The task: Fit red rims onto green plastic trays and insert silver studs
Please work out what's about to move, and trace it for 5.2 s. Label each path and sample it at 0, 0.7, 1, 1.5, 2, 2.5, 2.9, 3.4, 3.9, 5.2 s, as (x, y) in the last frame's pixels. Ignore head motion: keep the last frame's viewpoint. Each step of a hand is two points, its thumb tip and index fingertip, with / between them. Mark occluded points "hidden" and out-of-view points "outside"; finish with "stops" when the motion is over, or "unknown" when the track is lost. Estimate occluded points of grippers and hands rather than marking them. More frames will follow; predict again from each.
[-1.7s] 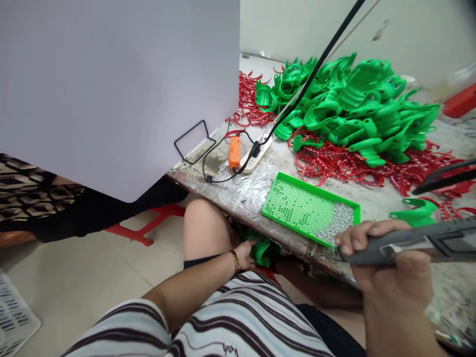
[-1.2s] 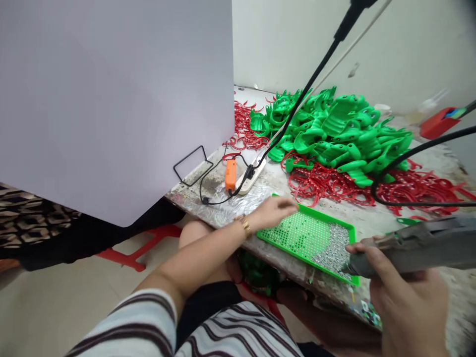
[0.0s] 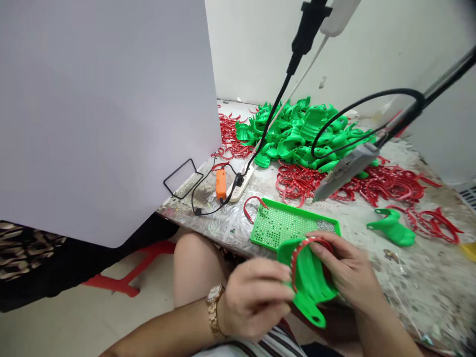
curved green plastic tray: (309, 276) (284, 283) (285, 285) (283, 282) (283, 280) (280, 275) (280, 275) (279, 267) (278, 271) (273, 267)
red U-shaped rim: (300, 249) (279, 260) (278, 258) (278, 255) (280, 254) (277, 249) (277, 249) (276, 243) stops
left hand: (282, 302)/(297, 289) (264, 257)/(296, 252) (261, 253)/(298, 253) (259, 253)/(293, 247) (259, 250)/(299, 254) (260, 256)/(295, 245) (275, 268)/(299, 246) (275, 261)/(300, 264) (276, 267)/(299, 257) (272, 268)/(281, 234)
right hand: (310, 245)/(304, 238) (301, 257)/(300, 255) (291, 262)/(292, 265) (294, 262)/(294, 268) (295, 260)/(297, 268) (290, 254)/(295, 266) (290, 254)/(293, 262) (286, 254)/(282, 244) (290, 263)/(279, 247) (290, 284)/(284, 247)

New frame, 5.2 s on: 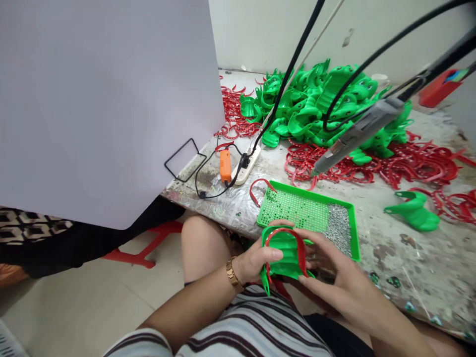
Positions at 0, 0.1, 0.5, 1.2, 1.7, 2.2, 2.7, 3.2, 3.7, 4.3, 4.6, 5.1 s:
left hand: (282, 256)/(292, 220) (281, 256)/(297, 222) (276, 256)/(300, 227) (279, 254)/(294, 224) (278, 257)/(295, 226) (278, 256)/(295, 226) (273, 247)/(304, 245) (278, 256)/(303, 243) (279, 259)/(293, 223) (270, 245)/(299, 230) (273, 254)/(295, 228) (270, 254)/(298, 235)
right hand: (301, 271)/(295, 234) (299, 270)/(293, 234) (297, 271)/(288, 232) (294, 264)/(288, 230) (293, 265)/(288, 232) (294, 268)/(287, 232) (289, 265)/(284, 227) (303, 270)/(288, 231) (302, 271)/(293, 237) (299, 270)/(291, 234) (301, 270)/(292, 234) (297, 244)/(294, 247)

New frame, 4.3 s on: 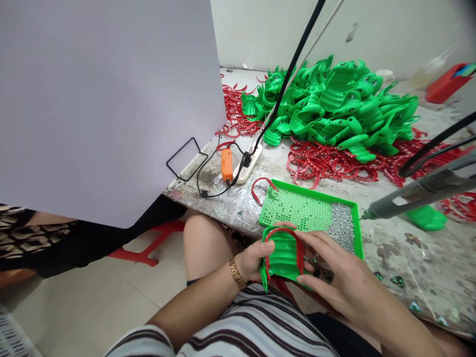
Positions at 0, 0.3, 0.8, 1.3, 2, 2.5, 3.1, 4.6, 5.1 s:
gray electric screwdriver: (424, 190) (424, 190) (424, 190) (424, 190) (371, 192) (361, 192) (389, 201) (370, 238) (392, 206)
curved green plastic tray: (283, 256) (282, 255) (285, 264) (282, 256) (281, 249) (280, 248) (286, 256) (294, 266) (290, 264)
red U-shaped rim: (284, 230) (283, 231) (284, 236) (281, 227) (279, 224) (278, 223) (286, 228) (295, 236) (292, 235)
left hand: (272, 245)/(301, 229) (275, 253)/(297, 227) (272, 253)/(300, 234) (279, 254)/(302, 231) (276, 246)/(296, 226) (276, 245)/(294, 225) (284, 254)/(302, 230) (297, 270)/(308, 237) (291, 267)/(306, 236)
right hand: (301, 269)/(293, 233) (303, 269)/(294, 233) (299, 243)/(296, 246) (352, 197)/(380, 186) (326, 196)/(330, 201) (320, 196)/(325, 201) (340, 198)/(342, 207) (337, 226)/(339, 233) (353, 201)/(356, 209)

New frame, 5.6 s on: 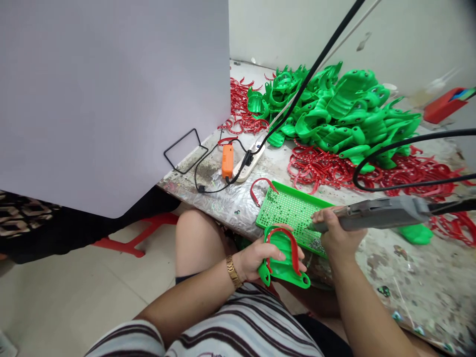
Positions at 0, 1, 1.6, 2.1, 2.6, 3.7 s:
gray electric screwdriver: (373, 214) (419, 255) (417, 285) (418, 284) (415, 270) (371, 219)
curved green plastic tray: (283, 258) (279, 254) (281, 257) (283, 258) (285, 255) (274, 246)
red U-shaped rim: (283, 230) (279, 228) (283, 230) (284, 230) (287, 226) (275, 222)
left hand: (284, 260)/(299, 235) (280, 256)/(292, 235) (285, 262)/(295, 229) (288, 263)/(296, 229) (291, 258)/(299, 228) (278, 249)/(285, 222)
right hand: (322, 209)/(324, 216) (375, 244)/(369, 240) (373, 278)/(359, 266) (355, 268)/(351, 268) (381, 273)/(358, 260) (320, 213)/(323, 220)

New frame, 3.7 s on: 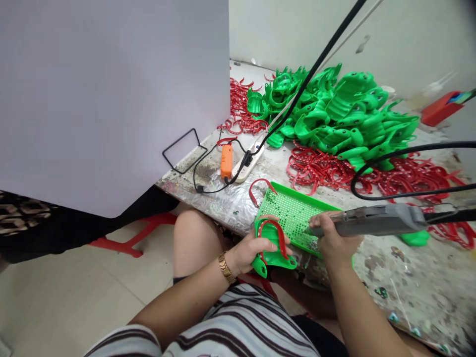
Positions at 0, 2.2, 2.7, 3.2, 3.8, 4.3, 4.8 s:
gray electric screwdriver: (370, 221) hidden (429, 270) (448, 246) (473, 230) (375, 144) (375, 144)
curved green plastic tray: (272, 247) (257, 278) (262, 262) hidden hidden hidden hidden
red U-shaped rim: (274, 223) (267, 263) hidden hidden hidden hidden hidden
curved green plastic tray: hidden hidden hidden hidden (318, 169) (306, 267) (240, 248)
left hand: (277, 250)/(283, 223) (265, 248)/(275, 267) (263, 246)/(267, 257) (321, 175)/(320, 170) (318, 208)/(320, 191) (260, 251)/(270, 249) (223, 230)/(253, 220)

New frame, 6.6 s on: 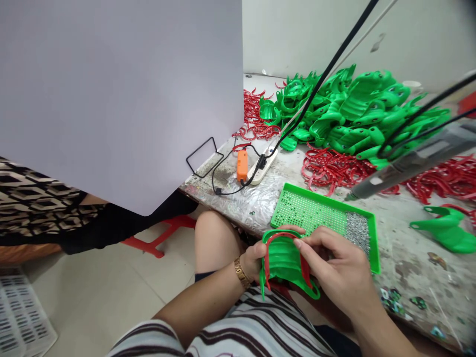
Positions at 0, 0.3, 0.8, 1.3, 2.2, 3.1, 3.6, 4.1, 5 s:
gray electric screwdriver: (413, 162) (413, 162) (437, 163) (401, 200) (385, 202) (400, 252) (400, 248) (405, 238) (357, 204)
red U-shaped rim: (283, 235) (282, 233) (290, 230) (286, 226) (287, 226) (304, 241) (305, 243) (291, 240) (285, 231)
curved green plastic tray: (286, 261) (285, 261) (292, 259) (286, 251) (286, 250) (301, 270) (300, 271) (288, 266) (283, 258)
left hand: (268, 247)/(308, 232) (273, 248)/(309, 232) (281, 248)/(304, 229) (278, 241)/(301, 226) (279, 237)/(304, 227) (294, 257)/(323, 258) (298, 261)/(318, 240) (291, 255)/(304, 246) (277, 242)/(297, 233)
right hand: (299, 241)/(306, 256) (296, 239)/(304, 253) (401, 178)/(413, 171) (345, 194)/(347, 203) (335, 198)/(343, 205) (389, 250)/(390, 241) (358, 236)/(370, 237) (389, 230)/(383, 228) (314, 203)/(319, 211)

